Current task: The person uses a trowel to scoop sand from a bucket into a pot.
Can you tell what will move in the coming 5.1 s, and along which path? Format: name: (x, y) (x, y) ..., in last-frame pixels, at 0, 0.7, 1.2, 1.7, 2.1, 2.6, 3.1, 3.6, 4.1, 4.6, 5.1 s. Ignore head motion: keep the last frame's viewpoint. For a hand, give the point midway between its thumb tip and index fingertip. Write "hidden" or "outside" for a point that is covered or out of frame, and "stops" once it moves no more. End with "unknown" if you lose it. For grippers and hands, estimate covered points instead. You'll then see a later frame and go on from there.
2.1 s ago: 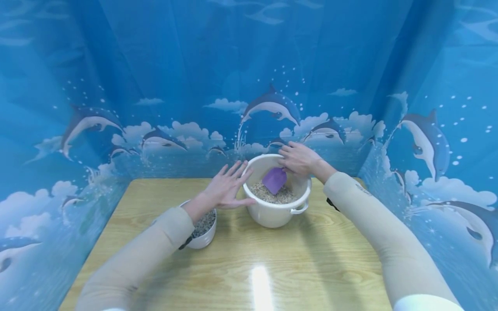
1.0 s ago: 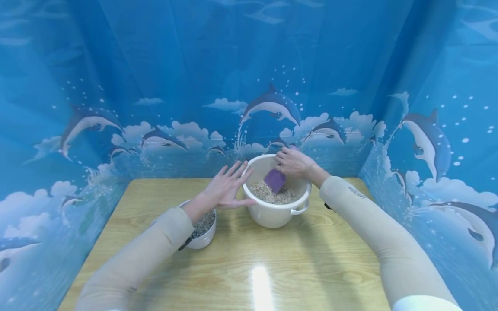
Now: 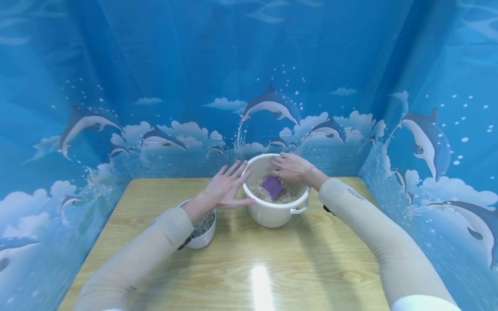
right hand: (276, 177) (274, 181) (272, 184) (272, 186) (272, 186) (272, 185) (275, 184) (280, 181) (284, 179) (288, 178) (289, 178)

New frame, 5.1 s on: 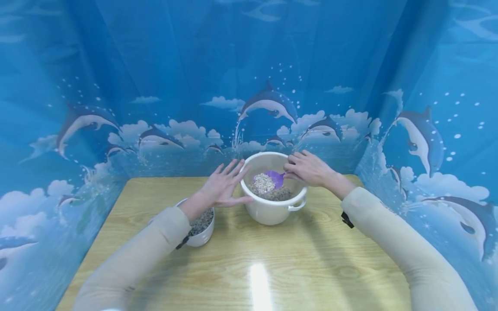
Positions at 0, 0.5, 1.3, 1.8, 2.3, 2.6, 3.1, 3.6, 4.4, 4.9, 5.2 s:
purple plastic trowel: (272, 181) (270, 181) (268, 179) (262, 180) (253, 184) (245, 185) (234, 189) (228, 194) (213, 202) (206, 204) (204, 204)
left hand: (251, 181) (244, 183) (217, 188) (204, 196) (190, 206) (183, 213) (180, 216) (180, 218) unknown
right hand: (286, 176) (286, 176) (284, 176) (278, 177) (268, 179) (261, 181) (250, 184) (243, 187) (229, 193) (220, 195) (217, 195)

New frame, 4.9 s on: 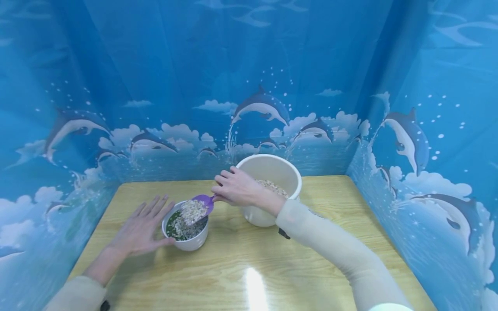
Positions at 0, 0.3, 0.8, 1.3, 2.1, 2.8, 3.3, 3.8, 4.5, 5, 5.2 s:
purple plastic trowel: (200, 207) (198, 207) (195, 208) (194, 209) (190, 210) (189, 212) (184, 215) (190, 215) (197, 213) (203, 207) (206, 202)
right hand: (214, 198) (211, 197) (206, 198) (204, 198) (197, 199) (196, 201) (190, 203) (196, 204) (202, 199) (210, 191) (215, 189)

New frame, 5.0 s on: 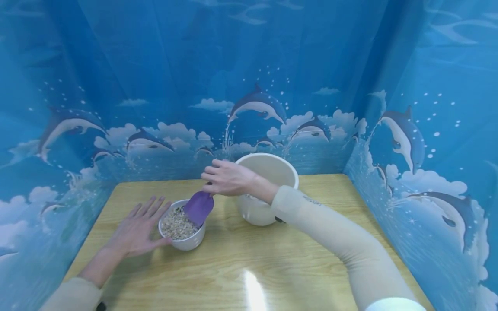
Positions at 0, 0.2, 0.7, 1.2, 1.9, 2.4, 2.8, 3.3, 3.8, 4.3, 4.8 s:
purple plastic trowel: (199, 206) (202, 201) (211, 197) (223, 189) (245, 180) (259, 178) (266, 177) (269, 177) (270, 178) stops
right hand: (207, 190) (212, 189) (224, 184) (240, 179) (264, 173) (276, 172) stops

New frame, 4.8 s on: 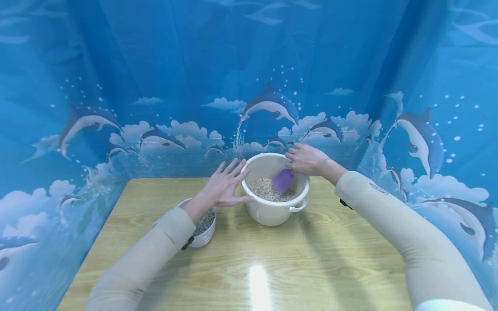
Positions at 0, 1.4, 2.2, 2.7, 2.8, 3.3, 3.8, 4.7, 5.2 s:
purple plastic trowel: (284, 180) (286, 186) (280, 192) (278, 193) (277, 194) (274, 195) (271, 195) (267, 189) (269, 186)
right hand: (290, 171) (289, 179) (283, 186) (280, 189) (280, 189) (279, 191) (278, 191) (280, 184) (283, 181)

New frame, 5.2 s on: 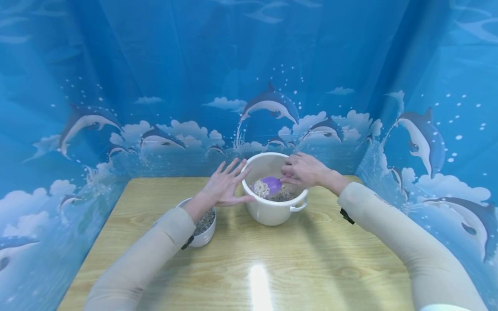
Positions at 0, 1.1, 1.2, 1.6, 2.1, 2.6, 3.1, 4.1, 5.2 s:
purple plastic trowel: (269, 186) (272, 181) (272, 181) (271, 180) (270, 178) (268, 178) (261, 179) (240, 187) (222, 196)
left hand: (253, 181) (252, 180) (252, 180) (248, 181) (236, 181) (221, 188) (204, 197) (187, 210) (183, 216)
right hand: (284, 181) (286, 177) (286, 177) (285, 176) (284, 174) (283, 174) (276, 175) (256, 182) (236, 190)

